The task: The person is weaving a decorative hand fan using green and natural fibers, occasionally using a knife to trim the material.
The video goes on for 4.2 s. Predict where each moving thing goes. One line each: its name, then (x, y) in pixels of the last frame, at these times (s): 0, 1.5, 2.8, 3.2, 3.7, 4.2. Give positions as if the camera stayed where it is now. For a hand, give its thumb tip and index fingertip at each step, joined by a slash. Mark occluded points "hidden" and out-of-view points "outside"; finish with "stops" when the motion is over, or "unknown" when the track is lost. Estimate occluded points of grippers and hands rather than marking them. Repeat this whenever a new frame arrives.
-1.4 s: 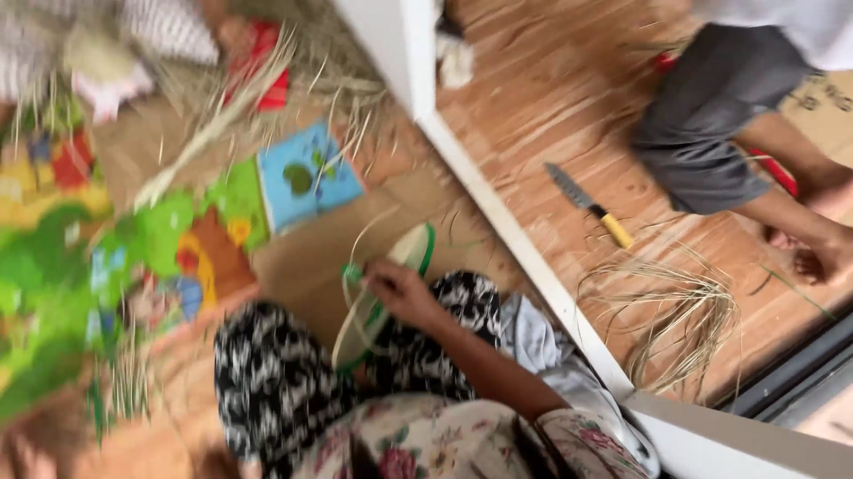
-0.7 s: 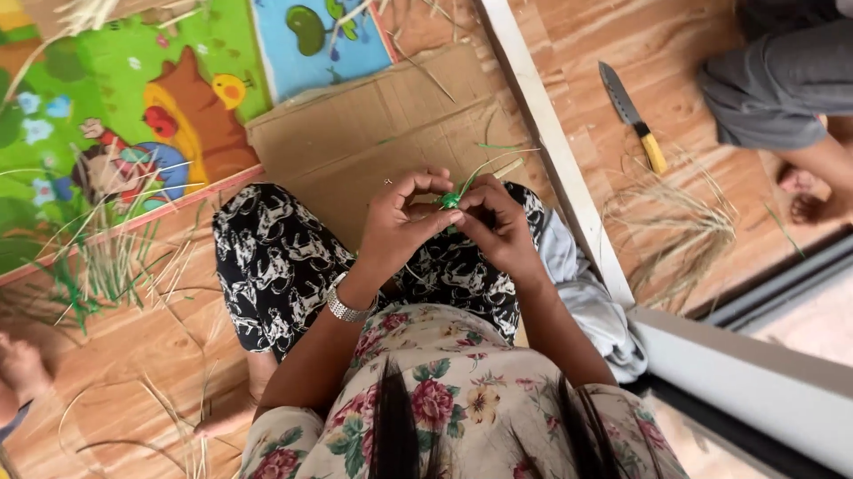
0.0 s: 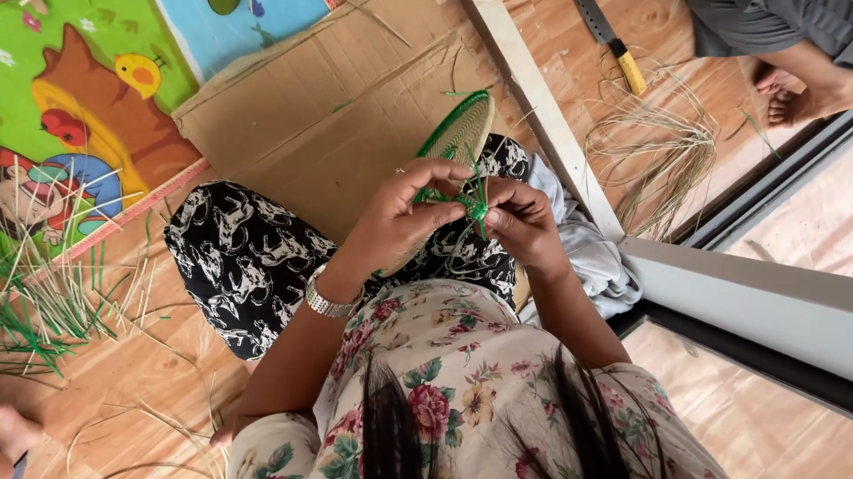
green and natural woven hand fan: (448, 162) (466, 154) (495, 165) (471, 155) (477, 172) (473, 147)
knife with yellow handle: (610, 39) (610, 39) (610, 39) (610, 39) (610, 39) (637, 2)
thin dark weaving awl: hidden hidden (563, 125) (524, 130) (499, 134) (499, 105)
left hand: (462, 209)/(466, 182) (467, 156)/(466, 138) (488, 154)/(495, 136) (469, 134)/(475, 114) (438, 134)/(429, 119) (415, 109)/(403, 84)
right hand: (484, 211)/(488, 212) (464, 172)/(464, 163) (509, 133)/(509, 136) (485, 192)/(486, 177) (508, 142)/(508, 129) outside

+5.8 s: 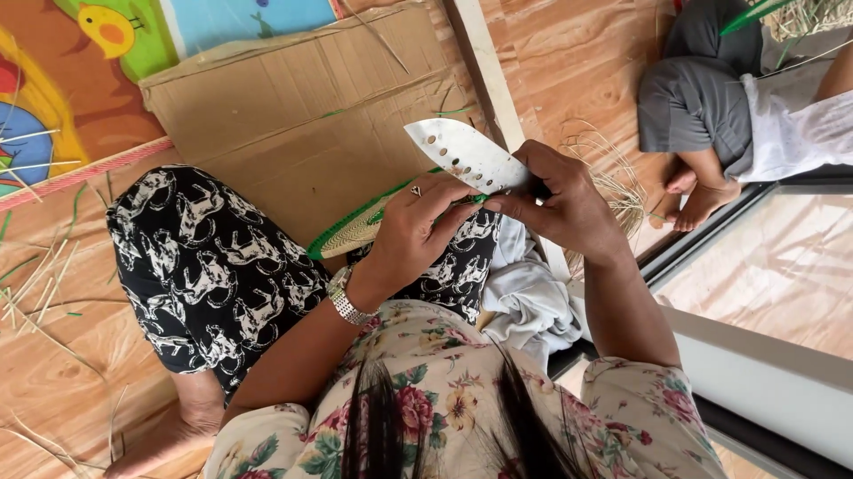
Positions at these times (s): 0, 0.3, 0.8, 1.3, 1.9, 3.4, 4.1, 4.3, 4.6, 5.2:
green and natural woven hand fan: (380, 218) (379, 212) (402, 202) (414, 185) (412, 169) (434, 152) (453, 169) (458, 180) (452, 173) (415, 199)
knife with yellow handle: (503, 173) (502, 176) (485, 151) (506, 155) (498, 167) (518, 166) (567, 142) (577, 138) (559, 130) (559, 161)
left hand: (472, 199)/(480, 181) (477, 211)/(481, 195) (459, 177)/(464, 167) (444, 169)/(453, 150) (454, 185)/(461, 167) (434, 159)/(431, 138) (415, 161)/(426, 152) (397, 167)/(410, 152) (427, 169)/(413, 144) (420, 214)/(428, 208)
right hand: (490, 200)/(511, 180) (493, 205)/(508, 195) (470, 185)/(487, 190) (460, 192)/(482, 175) (459, 195)/(484, 183) (491, 190)/(493, 201) (559, 157)/(564, 136) (566, 150)/(570, 125) (549, 138)/(562, 124) (456, 214)/(448, 203)

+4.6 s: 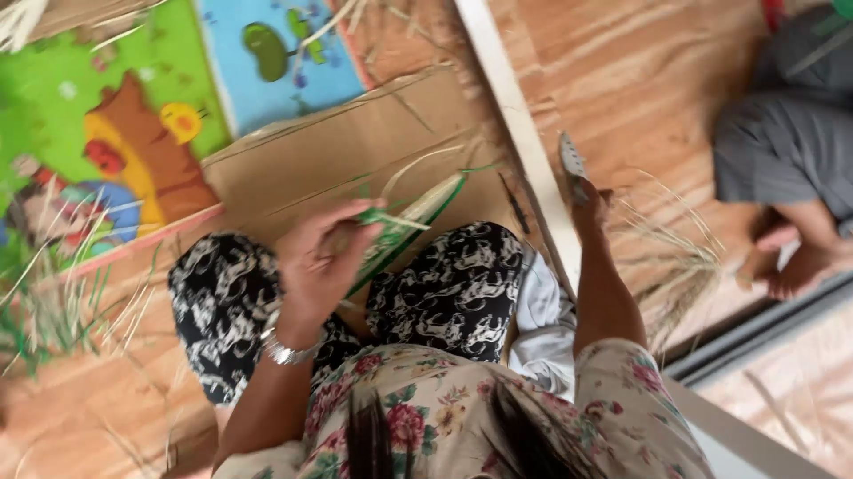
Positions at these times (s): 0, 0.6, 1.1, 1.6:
green and natural woven hand fan: (404, 233) (375, 254) (352, 270) (388, 261)
knife with yellow handle: (578, 184) (515, 220) stops
left hand: (383, 229)/(367, 210) (374, 268)/(382, 263) (367, 275)/(374, 263) (385, 267)/(385, 255)
right hand: (572, 192)/(584, 178) (416, 268)/(408, 258) (388, 269)/(390, 264) (403, 256)/(403, 256)

